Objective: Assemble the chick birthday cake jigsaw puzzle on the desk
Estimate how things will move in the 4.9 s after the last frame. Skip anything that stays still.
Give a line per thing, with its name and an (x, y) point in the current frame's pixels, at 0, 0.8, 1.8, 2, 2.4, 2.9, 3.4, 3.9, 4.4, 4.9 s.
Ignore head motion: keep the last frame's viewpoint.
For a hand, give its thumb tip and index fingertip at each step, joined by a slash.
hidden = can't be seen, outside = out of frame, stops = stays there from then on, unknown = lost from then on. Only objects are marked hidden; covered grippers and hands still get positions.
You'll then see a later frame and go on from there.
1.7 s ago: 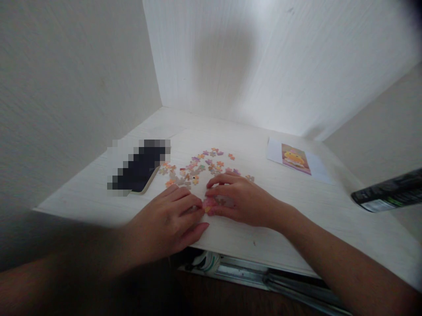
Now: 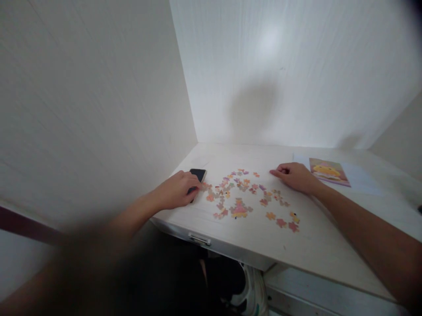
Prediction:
pink puzzle piece: (206, 187) hidden (213, 215) stops
pink and yellow puzzle piece: (255, 187) (255, 187) (255, 187) (255, 187) (255, 187) (255, 187) (247, 182) (246, 187) (249, 197) (248, 198)
left hand: (198, 190)/(202, 192) (222, 212)/(221, 210) (241, 300)/(236, 298) unknown
right hand: (270, 171)/(280, 179) (270, 167)/(277, 173) (270, 169)/(274, 174) (273, 181)/(277, 184) (270, 189)/(267, 188) (265, 185)/(264, 186) (253, 186)/(248, 182) (248, 190)/(244, 189) (250, 195)/(249, 195) (246, 198)/(250, 198)

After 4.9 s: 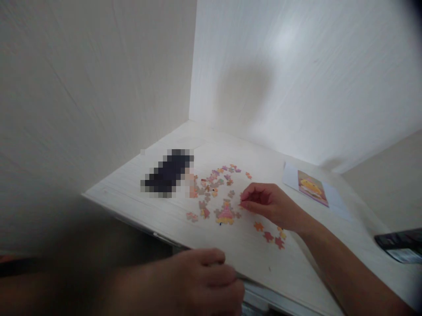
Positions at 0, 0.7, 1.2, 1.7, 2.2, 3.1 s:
pink and yellow puzzle piece: (240, 204) (237, 215) (237, 218) (236, 219) stops
left hand: outside/(231, 305) (231, 262)/(229, 228) stops
right hand: (241, 206)/(243, 204) (238, 215)/(239, 219) (239, 224)/(238, 220) (240, 221)/(235, 225) (239, 223)/(235, 228) (241, 225)/(238, 230)

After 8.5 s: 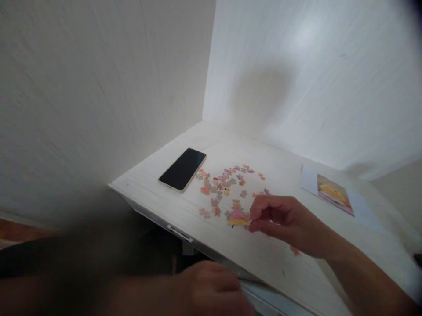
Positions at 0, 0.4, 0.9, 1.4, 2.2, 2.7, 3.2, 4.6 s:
grey and yellow puzzle piece: (249, 225) (238, 238) (224, 223) (225, 220) stops
orange puzzle piece: (205, 190) (205, 190) (205, 190) (205, 190) (205, 190) (205, 190) (207, 190) (199, 197)
right hand: (253, 226)/(255, 225) (241, 237)/(244, 236) (242, 226)/(232, 223) (242, 224)/(232, 225) (265, 195)/(258, 191) (265, 194)/(257, 192) (264, 194)/(257, 192) (272, 186)/(266, 185)

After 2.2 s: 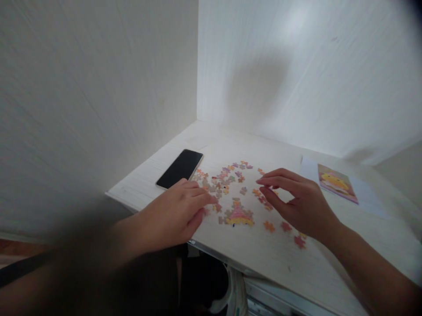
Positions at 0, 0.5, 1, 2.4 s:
orange puzzle piece: (206, 187) (206, 187) (206, 191) (198, 198)
left hand: (203, 210)/(218, 206) (194, 189)/(203, 188) (196, 199)/(207, 196) (190, 207)/(195, 214)
right hand: (265, 190)/(257, 187) (264, 190)/(257, 188) (264, 190)/(256, 188) (271, 181)/(266, 180)

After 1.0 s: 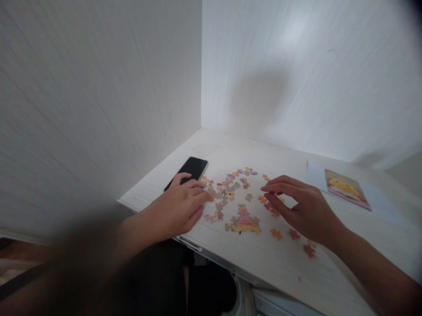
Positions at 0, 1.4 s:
orange puzzle piece: (212, 197) (204, 204)
left hand: (203, 205)/(213, 202) (197, 213)/(202, 219)
right hand: (269, 196)/(261, 194) (276, 186)/(271, 186)

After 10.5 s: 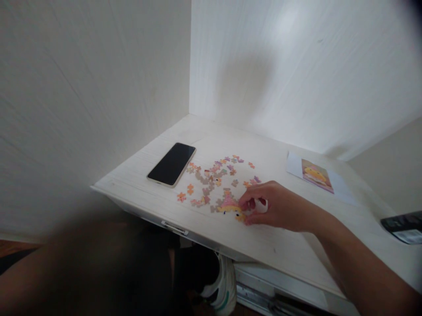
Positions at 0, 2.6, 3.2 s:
right hand: (246, 219)/(243, 212) (242, 221)/(244, 223) (233, 187)/(226, 181)

